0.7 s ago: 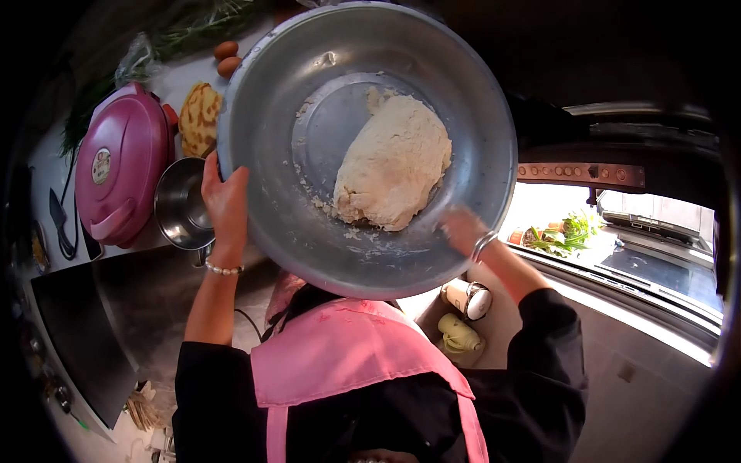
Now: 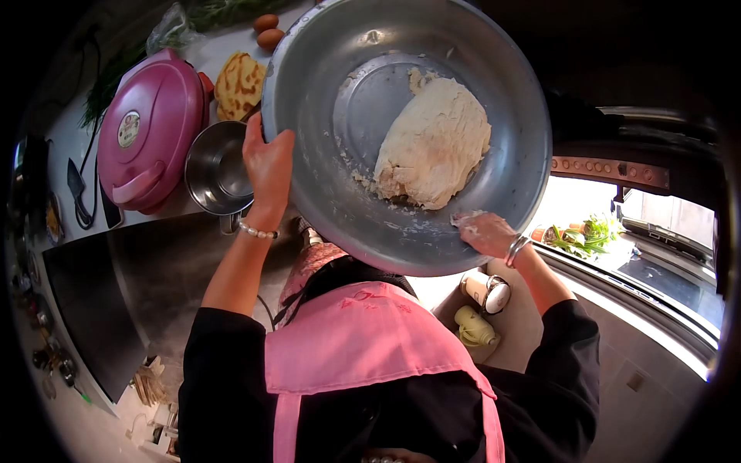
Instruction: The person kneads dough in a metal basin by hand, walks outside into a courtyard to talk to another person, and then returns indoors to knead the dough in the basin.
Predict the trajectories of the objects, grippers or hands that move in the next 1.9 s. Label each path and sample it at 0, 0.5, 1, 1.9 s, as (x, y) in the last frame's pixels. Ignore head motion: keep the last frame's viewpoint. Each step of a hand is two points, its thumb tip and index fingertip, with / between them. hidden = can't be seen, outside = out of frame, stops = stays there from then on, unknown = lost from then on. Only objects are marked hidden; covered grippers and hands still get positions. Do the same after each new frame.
right hand: (440, 234)/(430, 223) (405, 233)/(398, 228) (428, 235)/(422, 233) (325, 156)/(318, 143)

